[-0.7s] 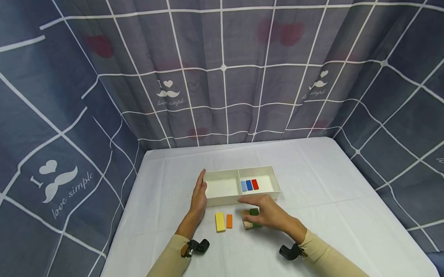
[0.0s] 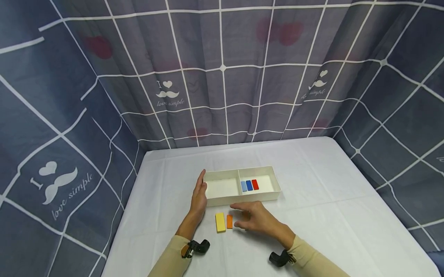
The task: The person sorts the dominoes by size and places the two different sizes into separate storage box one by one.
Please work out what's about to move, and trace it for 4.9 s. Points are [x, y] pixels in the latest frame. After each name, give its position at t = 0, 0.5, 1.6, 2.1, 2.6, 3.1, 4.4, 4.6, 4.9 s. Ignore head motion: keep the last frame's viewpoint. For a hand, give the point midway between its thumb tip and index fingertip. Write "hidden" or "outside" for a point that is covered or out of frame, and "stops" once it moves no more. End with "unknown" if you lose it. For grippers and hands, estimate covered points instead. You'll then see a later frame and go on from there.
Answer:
small orange domino: [230, 222] [230, 222] [230, 221] [232, 216] [238, 209] [246, 191] [261, 181] stops
right hand: [232, 218] [229, 222] [226, 223] [229, 219] [235, 212] [245, 193] [259, 182] stops

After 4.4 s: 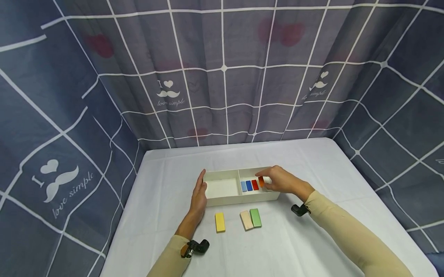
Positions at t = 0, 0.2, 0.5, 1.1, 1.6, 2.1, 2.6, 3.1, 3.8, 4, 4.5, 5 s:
right hand: [259, 182] [259, 184] [258, 184] [259, 186] [258, 186] [256, 182] [263, 171] [274, 166] [274, 170] stops

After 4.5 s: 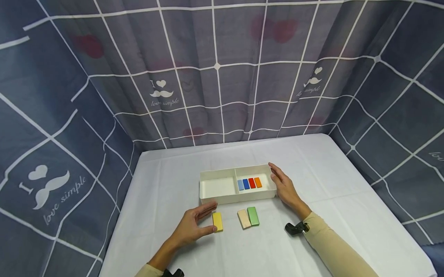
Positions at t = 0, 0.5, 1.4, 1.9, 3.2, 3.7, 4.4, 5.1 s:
large yellow domino: [217, 221] [217, 221] [217, 222] [217, 221] [212, 195] [216, 183] [226, 183] [229, 184]
left hand: [215, 218] [214, 221] [216, 224] [215, 223] [209, 196] [214, 185] [224, 184] [229, 184]

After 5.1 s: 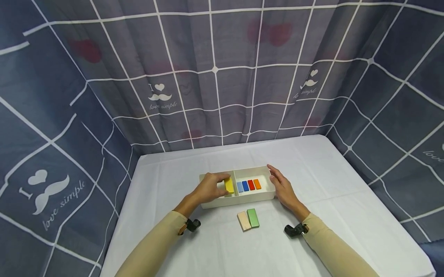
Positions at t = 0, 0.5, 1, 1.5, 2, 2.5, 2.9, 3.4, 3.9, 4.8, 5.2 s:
left hand: [228, 186] [231, 187] [232, 189] [232, 187] [235, 186] [238, 186] [239, 190] [242, 199] [242, 208] [241, 219] [243, 222]

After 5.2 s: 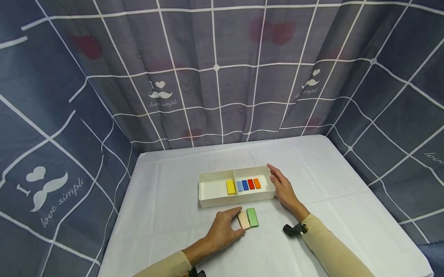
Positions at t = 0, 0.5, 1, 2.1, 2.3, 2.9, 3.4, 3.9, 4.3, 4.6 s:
large beige wooden domino: [243, 219] [244, 219] [243, 219] [238, 204] [235, 197] [221, 181] [220, 182] [221, 184] stops
left hand: [242, 221] [243, 221] [242, 219] [237, 205] [233, 199] [219, 182] [219, 182] [220, 185] [221, 190] [221, 191]

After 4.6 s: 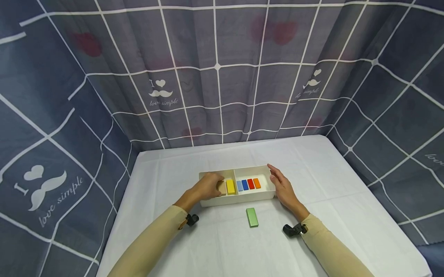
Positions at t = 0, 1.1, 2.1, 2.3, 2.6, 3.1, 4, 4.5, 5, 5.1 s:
left hand: [221, 191] [230, 183] [244, 197] [247, 201] [250, 208] [253, 215] [252, 218] stops

